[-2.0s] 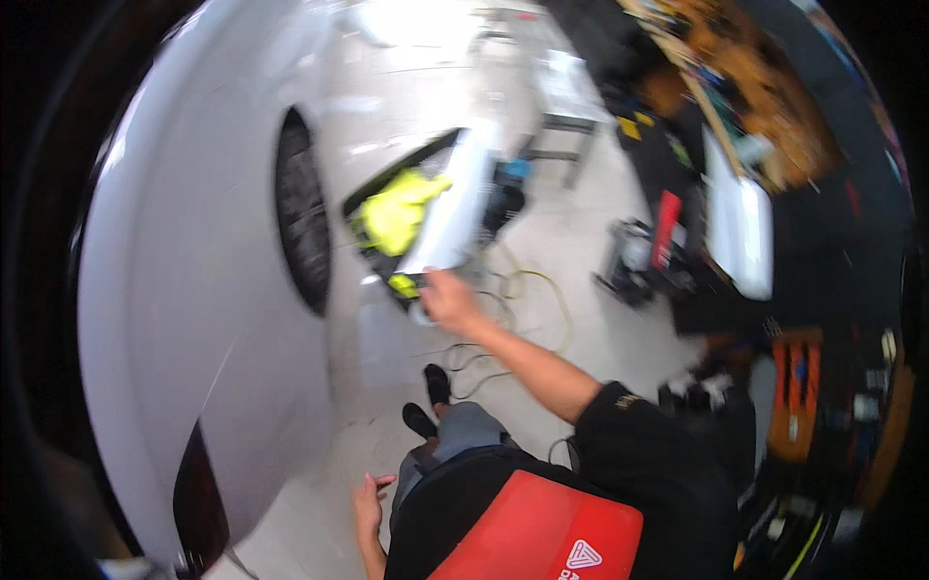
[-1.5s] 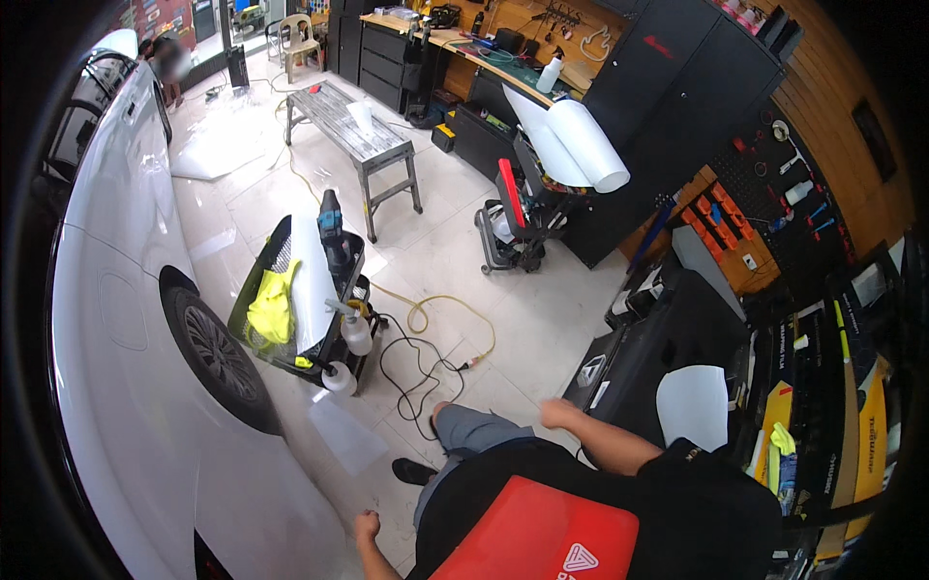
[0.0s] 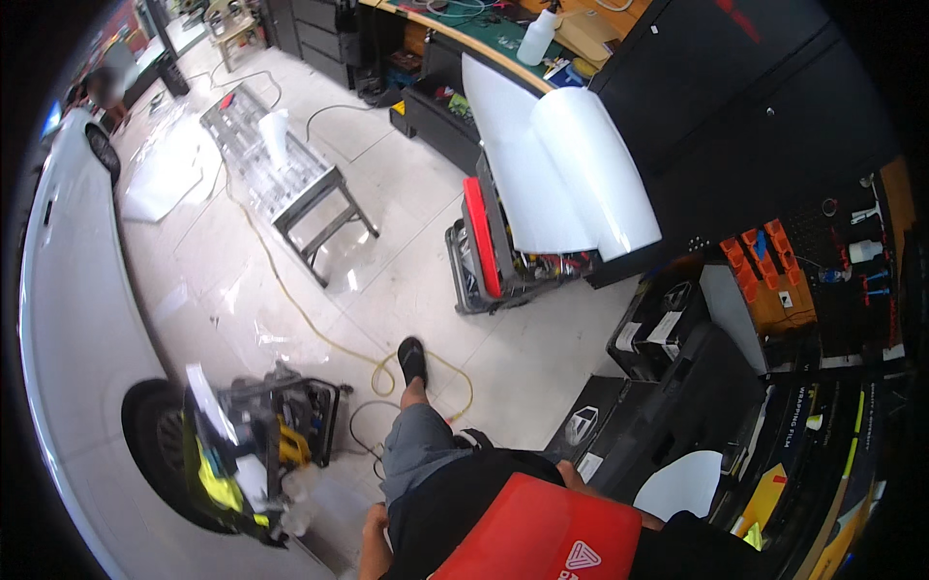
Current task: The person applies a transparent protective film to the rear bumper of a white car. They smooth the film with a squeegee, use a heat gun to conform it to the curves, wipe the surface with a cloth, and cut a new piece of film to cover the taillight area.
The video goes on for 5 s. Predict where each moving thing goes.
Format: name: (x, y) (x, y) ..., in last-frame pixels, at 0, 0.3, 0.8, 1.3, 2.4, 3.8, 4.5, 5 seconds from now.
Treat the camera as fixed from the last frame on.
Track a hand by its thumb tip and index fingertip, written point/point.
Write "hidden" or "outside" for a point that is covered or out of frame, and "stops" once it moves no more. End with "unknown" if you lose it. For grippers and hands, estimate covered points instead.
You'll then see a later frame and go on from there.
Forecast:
large curled white film sheet: (559, 167) (559, 167) (559, 167) (542, 148) (506, 141) (549, 147) (560, 151) (564, 138)
slim utility knife: hidden hidden (541, 302) (579, 196) (503, 158) (653, 147) (644, 109) (639, 97)
left hand: (392, 502)/(395, 500) (344, 365)/(345, 362) (442, 209)/(437, 211) (498, 167)/(490, 173) (463, 67)/(463, 73) (448, 170)/(506, 178) (573, 205)/(566, 192) (583, 158)/(585, 134)
right hand: (543, 468)/(541, 463) (541, 442)/(542, 435) (538, 304)/(533, 303) (582, 198)/(590, 196) (518, 164)/(515, 155) (665, 160)/(654, 143) (640, 123)/(632, 108) (635, 113)/(624, 105)

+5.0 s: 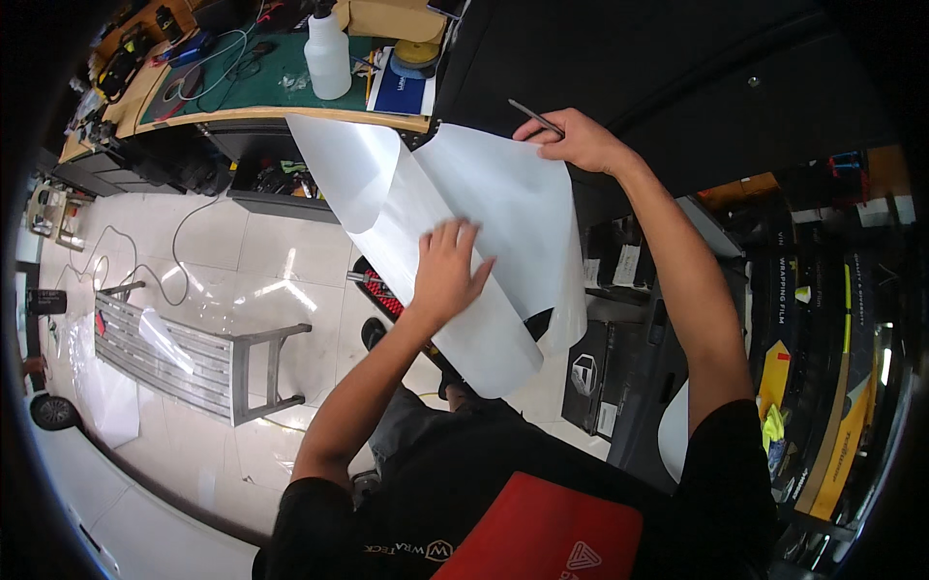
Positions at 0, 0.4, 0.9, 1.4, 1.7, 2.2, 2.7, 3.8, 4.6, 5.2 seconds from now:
large curled white film sheet: (450, 239) (455, 255) (457, 259) (425, 256) (420, 264) (421, 262) (421, 262) (427, 260) (432, 261) (426, 275)
slim utility knife: (539, 119) (620, 157) (550, 248) (538, 216) (500, 183) (468, 146) (470, 148) (484, 167) (536, 235) (558, 344)
curved translucent film piece: hidden hidden hidden hidden hidden hidden hidden hidden (544, 181) (524, 175)
left hand: (489, 265)/(477, 223) (530, 148)/(518, 142) (491, 133)/(488, 125) (459, 142)/(451, 131) (442, 145)/(431, 140) (445, 135)/(441, 135) (448, 138)/(444, 136) (455, 139)/(449, 138) (446, 135)/(442, 134) (438, 129)/(433, 129)
right hand: (542, 156)/(517, 142) (596, 178)/(599, 165) (551, 268)/(546, 250) (549, 240)/(546, 236) (503, 198)/(507, 195) (478, 163)/(480, 160) (485, 169)/(486, 163) (499, 187)/(499, 179) (549, 255)/(549, 247) (587, 350)/(587, 348)

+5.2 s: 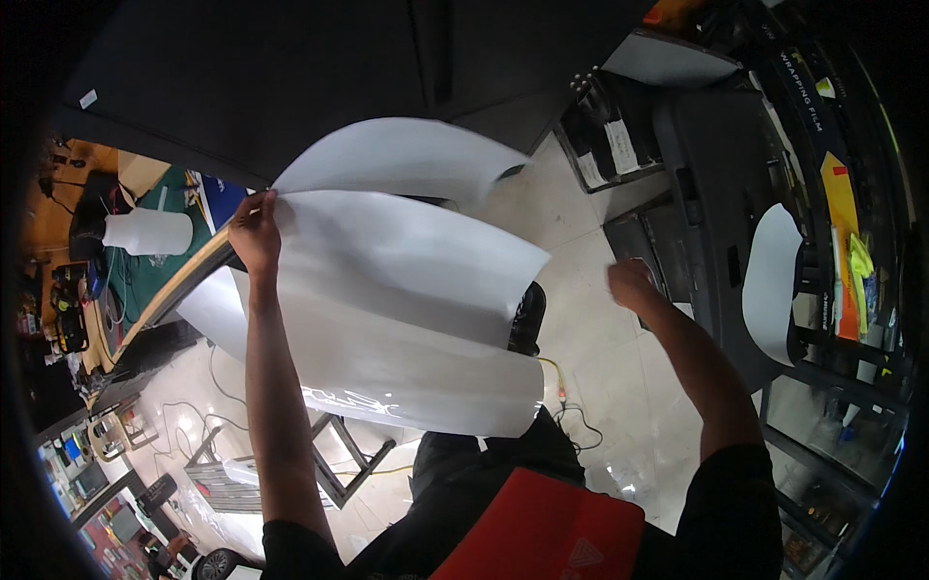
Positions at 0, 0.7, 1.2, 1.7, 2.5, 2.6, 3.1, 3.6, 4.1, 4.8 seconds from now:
large curled white film sheet: (395, 312) (462, 373) stops
slim utility knife: (560, 330) (644, 455) (694, 531) (686, 567) outside outside outside outside outside outside
curved translucent film piece: (404, 154) (747, 327) (731, 539) outside (715, 578) (709, 579) outside outside outside outside
left hand: (272, 197)/(271, 199) (764, 279)/(756, 276) (752, 527)/(748, 526) outside (749, 548)/(745, 553) (742, 553)/(737, 558) outside outside stops
right hand: (615, 288)/(615, 284) (630, 462)/(636, 454) (688, 519)/(699, 532) (706, 579)/outside outside outside outside outside outside outside

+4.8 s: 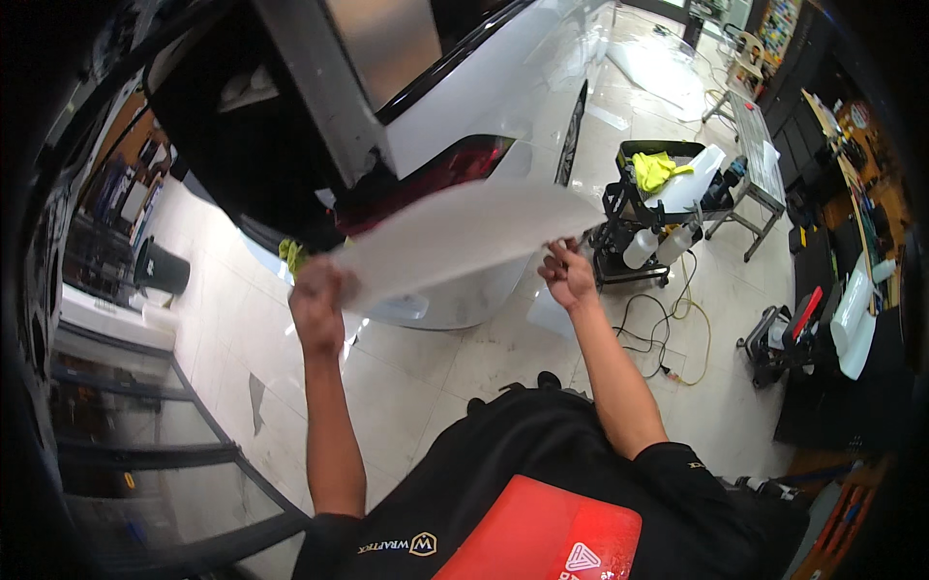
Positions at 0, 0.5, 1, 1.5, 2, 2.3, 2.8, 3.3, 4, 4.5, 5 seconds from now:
curved translucent film piece: (457, 239) (512, 343) (548, 332) (488, 328) (504, 363) (529, 341) (552, 302) (642, 244) (663, 246) (712, 247) (746, 201)
left hand: (340, 275)/(335, 264) (510, 335)/(515, 328) (554, 335)/(559, 328) (537, 347)/(538, 348) (536, 385)/(533, 381) (552, 382)/(543, 358) (589, 345)/(585, 309) (677, 274)/(678, 248) (680, 265)/(661, 234) (528, 443)/(513, 448) (519, 440)/(505, 438)
right hand: (557, 247)/(562, 241) (620, 442)/(619, 439) (643, 428)/(634, 413) (613, 405)/(617, 404) (627, 439)/(625, 429) (556, 390)/(544, 358) (587, 346)/(573, 306) (672, 282)/(661, 253) (687, 248)/(674, 249) (754, 190)/(742, 197) (758, 175)/(750, 183)

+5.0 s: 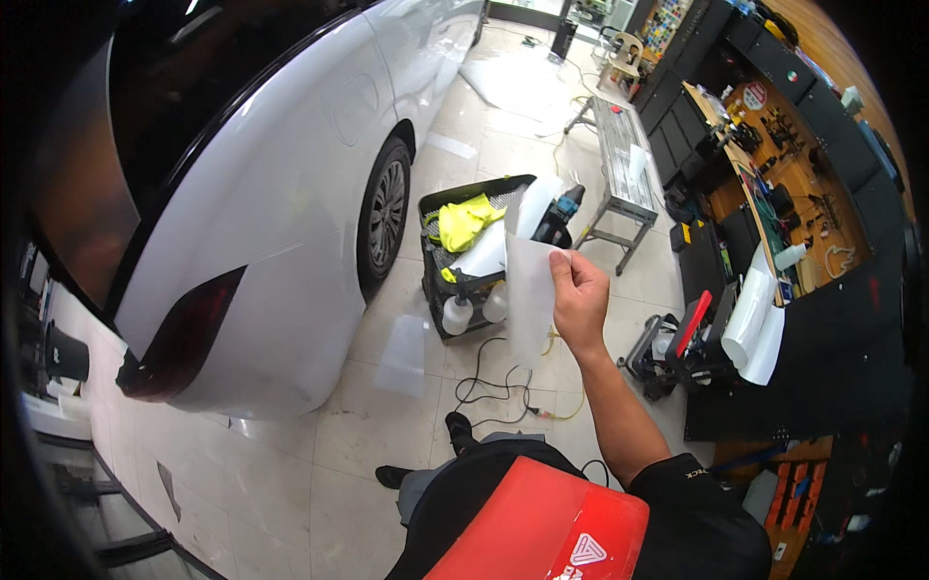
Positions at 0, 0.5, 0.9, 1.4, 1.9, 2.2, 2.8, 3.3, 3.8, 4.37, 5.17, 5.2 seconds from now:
curved translucent film piece: (528, 297) (385, 362) (409, 395) (403, 377) (412, 362) (411, 359) (410, 364) (410, 378) (405, 390) (408, 412) (410, 423) (409, 423)
left hand: (358, 528)/(348, 525) (437, 376)/(440, 356) (408, 391)/(416, 366) (407, 391)/(418, 362) (414, 384)/(427, 357) (413, 387)/(428, 358) (411, 392)/(425, 363) (410, 408)/(430, 376) (404, 418)/(425, 390) (410, 443)/(434, 411) (425, 451)/(432, 424) (425, 450)/(431, 423)
right hand: (550, 255)/(539, 266) (441, 374)/(441, 374) (424, 392)/(405, 400) (422, 389)/(404, 400) (427, 382)/(410, 395) (427, 384)/(411, 397) (424, 394)/(407, 403) (424, 403)/(410, 413) (422, 423)/(408, 428) (426, 432)/(415, 445) (434, 455)/(421, 460) (433, 455)/(420, 460)

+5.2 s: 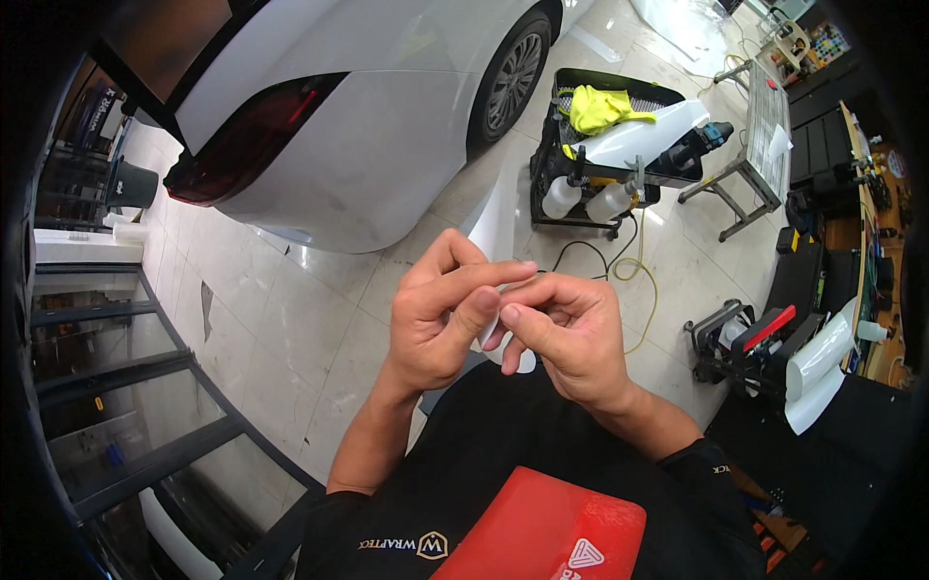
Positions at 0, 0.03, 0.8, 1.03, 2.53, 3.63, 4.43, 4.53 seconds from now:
curved translucent film piece: (495, 254) (494, 253) (496, 235) (494, 235) (509, 241) stops
left hand: (502, 295)/(522, 265) (502, 295)/(522, 265) (505, 271)/(522, 248) (503, 273)/(521, 249) (517, 279)/(535, 255) stops
right hand: (508, 308)/(488, 310) (507, 307)/(487, 309) (510, 288)/(493, 291) (508, 288)/(492, 291) (521, 295)/(505, 298) unknown

